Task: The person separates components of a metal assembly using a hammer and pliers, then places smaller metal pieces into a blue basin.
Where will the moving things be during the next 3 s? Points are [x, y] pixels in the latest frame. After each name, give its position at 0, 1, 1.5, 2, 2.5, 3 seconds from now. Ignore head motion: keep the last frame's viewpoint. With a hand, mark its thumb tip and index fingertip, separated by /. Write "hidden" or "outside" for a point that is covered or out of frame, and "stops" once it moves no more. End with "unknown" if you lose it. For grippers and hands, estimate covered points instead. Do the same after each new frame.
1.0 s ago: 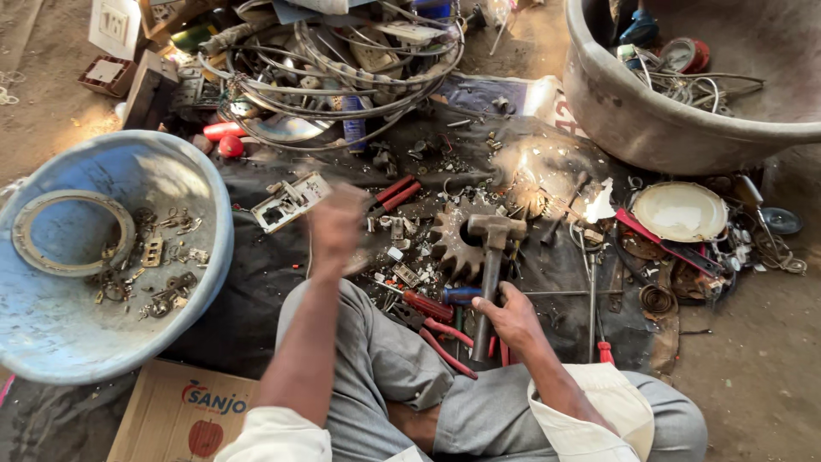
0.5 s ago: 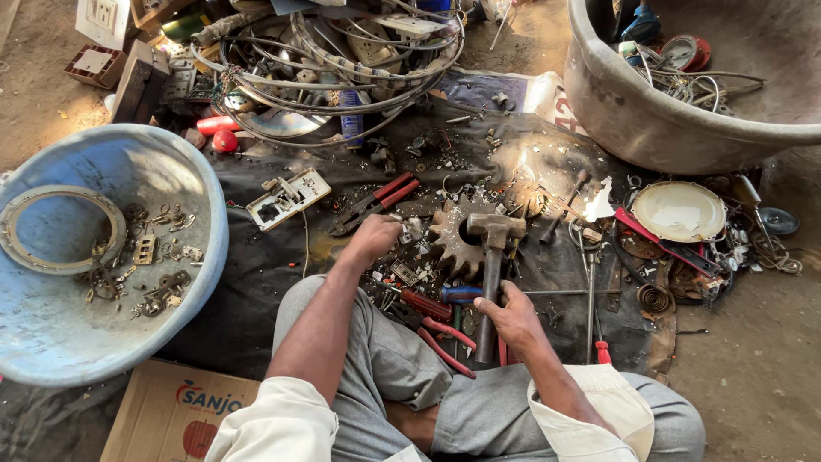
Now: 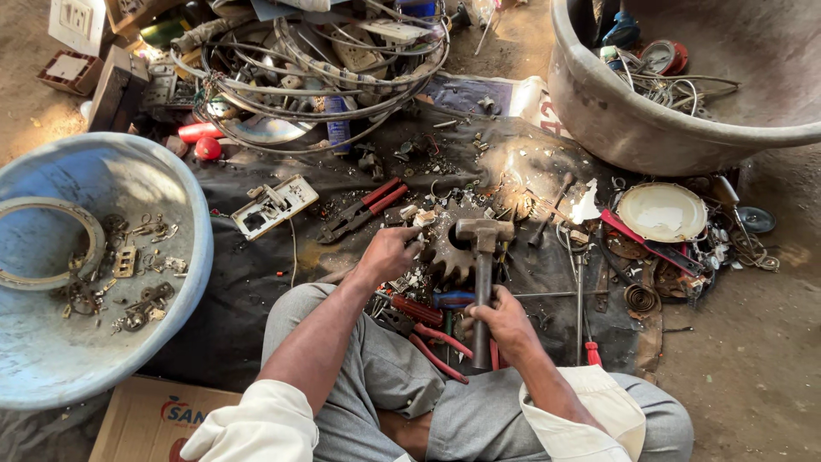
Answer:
left hand: [423, 243]/[423, 229] [404, 257]/[426, 237] [414, 250]/[416, 232] [427, 237]/[430, 225] [420, 242]/[422, 226] [426, 244]/[427, 241]
right hand: [474, 308]/[479, 289] [466, 285]/[473, 270] [468, 287]/[469, 277] [468, 289]/[477, 270] stops

